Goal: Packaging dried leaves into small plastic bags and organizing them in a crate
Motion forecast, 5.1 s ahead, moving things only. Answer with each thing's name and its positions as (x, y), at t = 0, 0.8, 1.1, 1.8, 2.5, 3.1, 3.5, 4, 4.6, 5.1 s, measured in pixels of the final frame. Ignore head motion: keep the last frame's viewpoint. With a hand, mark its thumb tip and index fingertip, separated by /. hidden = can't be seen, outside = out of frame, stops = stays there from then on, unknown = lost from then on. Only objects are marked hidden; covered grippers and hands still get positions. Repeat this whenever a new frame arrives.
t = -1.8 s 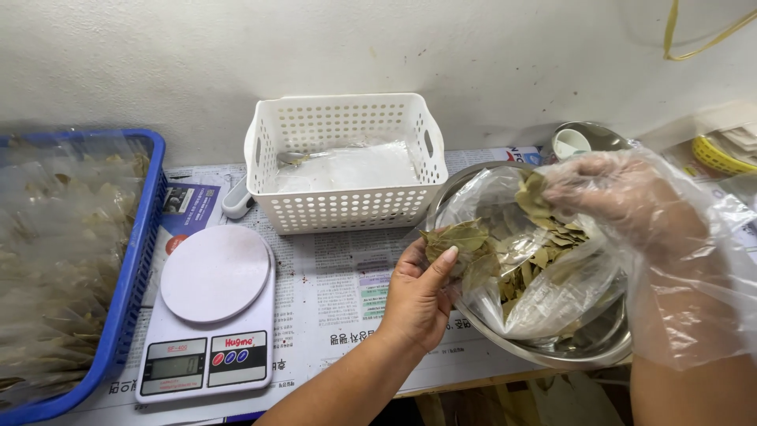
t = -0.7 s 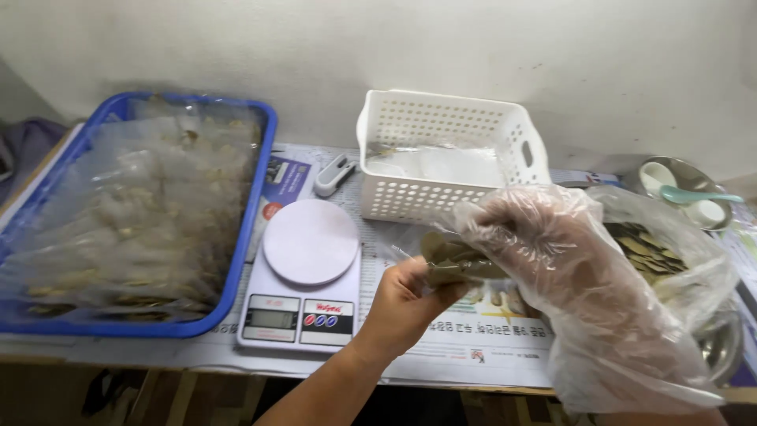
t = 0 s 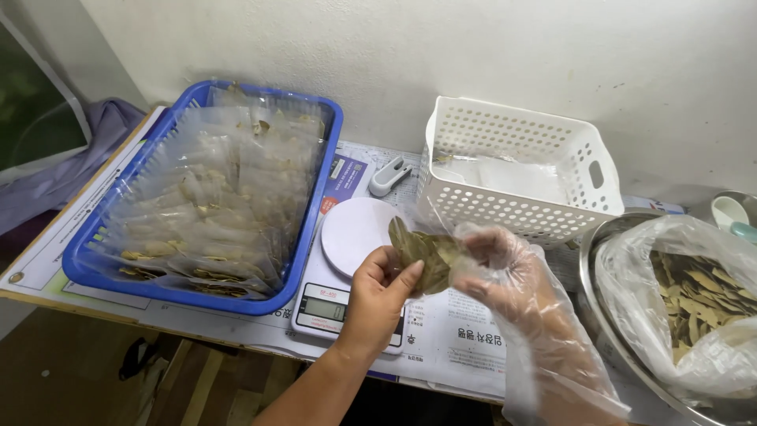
small clear plastic bag for leaves: (426, 256) (396, 219) (363, 222) (365, 223) (355, 217) (373, 236) (350, 276) (272, 52) (223, 68) (207, 42)
left hand: (419, 270)/(420, 261) (380, 275)/(347, 224) (294, 301)/(258, 269) (257, 297)/(228, 283) (408, 297)/(382, 240) (388, 290)/(368, 235) (335, 284)/(293, 217) (205, 116)/(226, 90) (201, 142)/(219, 141) (193, 147)/(195, 164)
right hand: (457, 289)/(460, 251) (419, 214)/(425, 205) (381, 211)/(396, 188) (439, 214)/(453, 242) (384, 221)/(403, 208) (394, 230)/(398, 231) (402, 286)/(391, 257) (310, 41)/(316, 56) (255, 72)/(253, 72) (231, 53)/(231, 56)

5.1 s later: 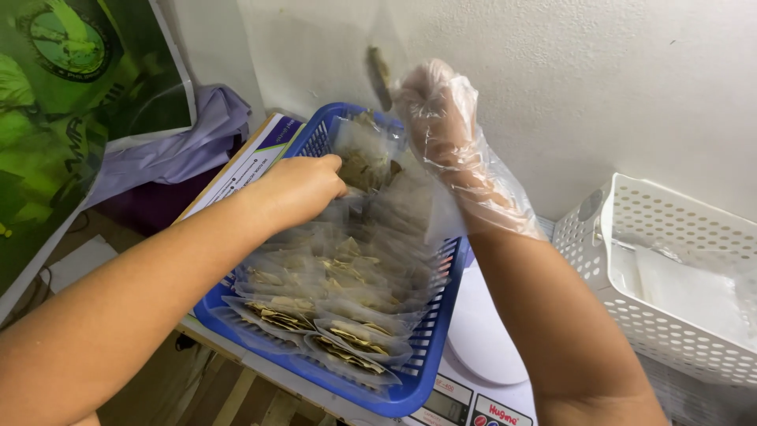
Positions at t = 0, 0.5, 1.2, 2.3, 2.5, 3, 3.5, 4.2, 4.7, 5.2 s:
small clear plastic bag for leaves: (380, 73) (373, 125) hidden hidden hidden hidden hidden hidden hidden hidden
left hand: (329, 182)/(326, 200) (340, 157)/(359, 127) (380, 130)/(413, 97) (716, 286)/(715, 285) (742, 291)/(750, 272) outside outside outside outside outside/(744, 424)
right hand: (405, 92)/(404, 96) (395, 147)/(390, 124) (683, 273)/(709, 251) outside outside outside outside outside outside outside

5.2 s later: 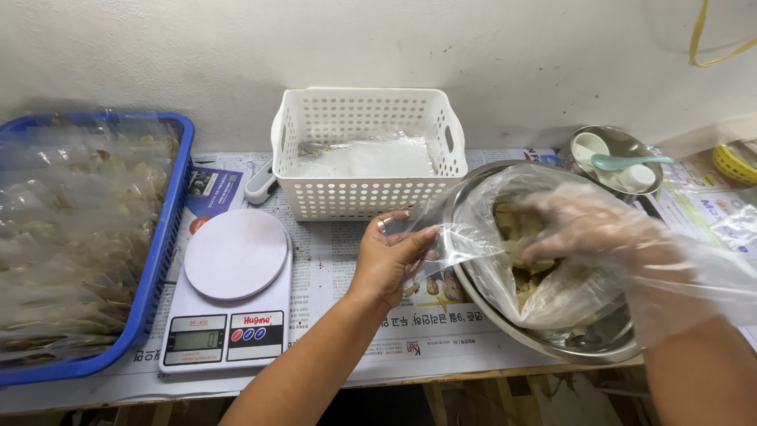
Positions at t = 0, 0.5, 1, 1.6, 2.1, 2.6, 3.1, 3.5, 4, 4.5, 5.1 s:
small clear plastic bag for leaves: (459, 239) (454, 244) (456, 232) (456, 243) (474, 245) (476, 248) (493, 242) (498, 238) (501, 235) (487, 259) (444, 262)
handful of dried bay leaves: hidden hidden hidden (520, 228) (558, 205) (594, 172) (566, 153) (553, 176) (510, 231) hidden hidden
left hand: (427, 234)/(404, 217) (423, 237)/(401, 220) (430, 231)/(409, 216) (436, 231)/(408, 211) (457, 238)/(429, 209) (459, 235)/(432, 210) (481, 231)/(450, 203) (479, 224)/(445, 199) (470, 231)/(443, 213) (434, 245)/(443, 226) (394, 243)/(409, 220)
right hand: (525, 260)/(512, 207) (535, 233)/(533, 199) (516, 258)/(523, 253) (520, 244)/(522, 214) (547, 214)/(546, 207) (588, 180)/(601, 159) (551, 163)/(552, 145) (538, 179)/(552, 169) (542, 200)/(522, 192) (517, 209)/(516, 203) (504, 266)/(508, 224)

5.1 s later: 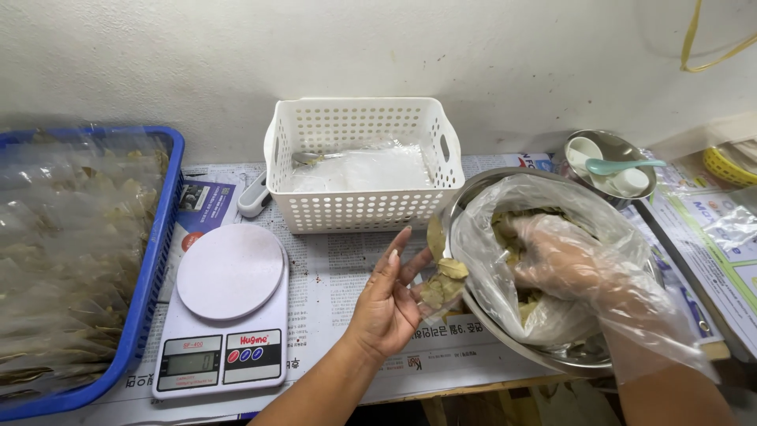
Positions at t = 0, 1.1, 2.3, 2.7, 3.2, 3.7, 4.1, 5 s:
small clear plastic bag for leaves: (444, 272) (487, 263) (488, 255) (476, 265) (472, 274) (468, 266) (433, 253) (453, 265)
handful of dried bay leaves: hidden (588, 180) (492, 236) hidden hidden hidden hidden hidden
left hand: (392, 254)/(407, 230) (435, 246)/(450, 234) (459, 263)/(447, 223) (475, 277)/(460, 226) (476, 279)/(463, 222) (469, 274)/(465, 235) (429, 241)/(425, 222) (440, 248)/(444, 244)
right hand: (504, 275)/(508, 232) (602, 187)/(607, 179) (534, 235)/(534, 213) (495, 230)/(493, 220) (483, 250)/(478, 225) (480, 239)/(483, 236) (529, 224)/(521, 221) (564, 229)/(571, 235)

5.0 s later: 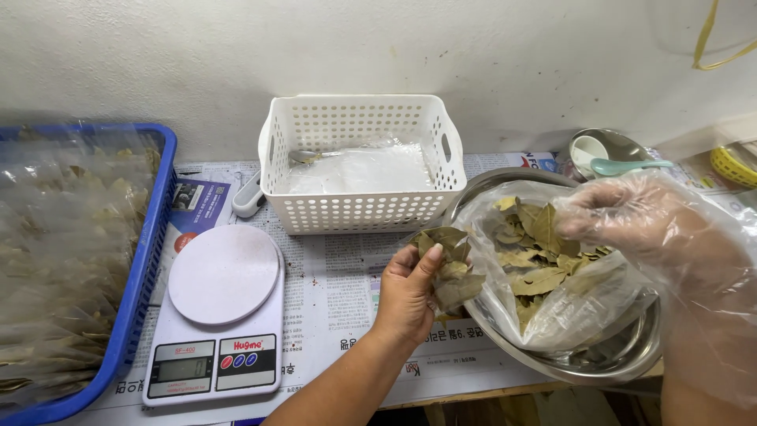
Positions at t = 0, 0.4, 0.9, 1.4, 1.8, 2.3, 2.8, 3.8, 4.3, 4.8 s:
small clear plastic bag for leaves: (450, 267) (451, 270) (448, 255) (414, 270) (256, 242) (176, 272) (165, 272) (174, 271) (198, 303) (415, 301)
few dried bay leaves: (546, 227) (562, 247) (466, 241) hidden hidden hidden hidden hidden hidden hidden
left hand: (436, 250)/(440, 246) (434, 252)/(438, 249) (427, 246)/(429, 238) (406, 272)/(395, 251) (194, 304)/(176, 275) outside outside (251, 350)/(222, 294) (264, 310)/(199, 255) (403, 305)/(407, 278)
right hand: (563, 232)/(570, 239) (583, 247)/(574, 247) (501, 225)/(499, 223) (469, 262)/(475, 239) (291, 210)/(290, 213) (190, 222)/(199, 238) (224, 214)/(213, 206) (158, 229)/(152, 193) (224, 265)/(178, 219) (502, 267)/(504, 243)

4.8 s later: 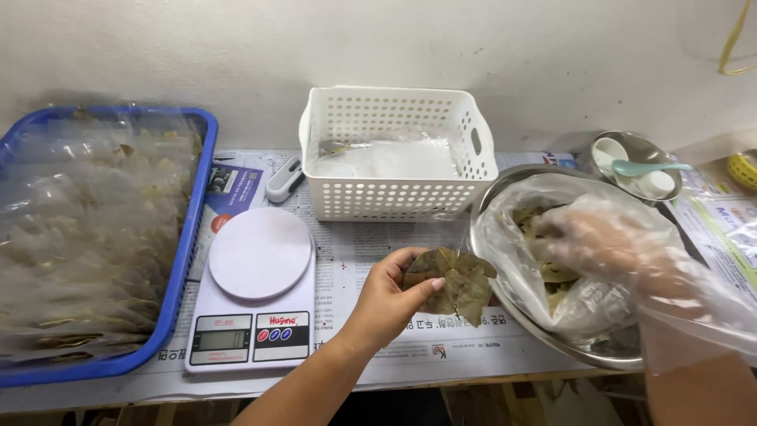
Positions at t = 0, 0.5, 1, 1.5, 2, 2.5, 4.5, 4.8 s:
small clear plastic bag for leaves: (452, 280) (471, 277) (468, 280) (462, 277) (466, 282) (475, 293) (356, 260) (244, 235)
few dried bay leaves: hidden hidden hidden (563, 233) (585, 221) (516, 216) hidden hidden
left hand: (439, 285)/(442, 260) (459, 291)/(459, 259) (459, 290)/(458, 260) (450, 288)/(449, 257) (455, 298)/(455, 266) (464, 311)/(472, 272) (355, 279)/(345, 246) (119, 362)/outside
right hand: (536, 253)/(535, 231) (548, 244)/(552, 237) (548, 232)/(540, 230) (559, 234)/(563, 232) (590, 228)/(586, 227) (533, 206)/(536, 211) (383, 240)/(379, 191) (266, 204)/(273, 198)

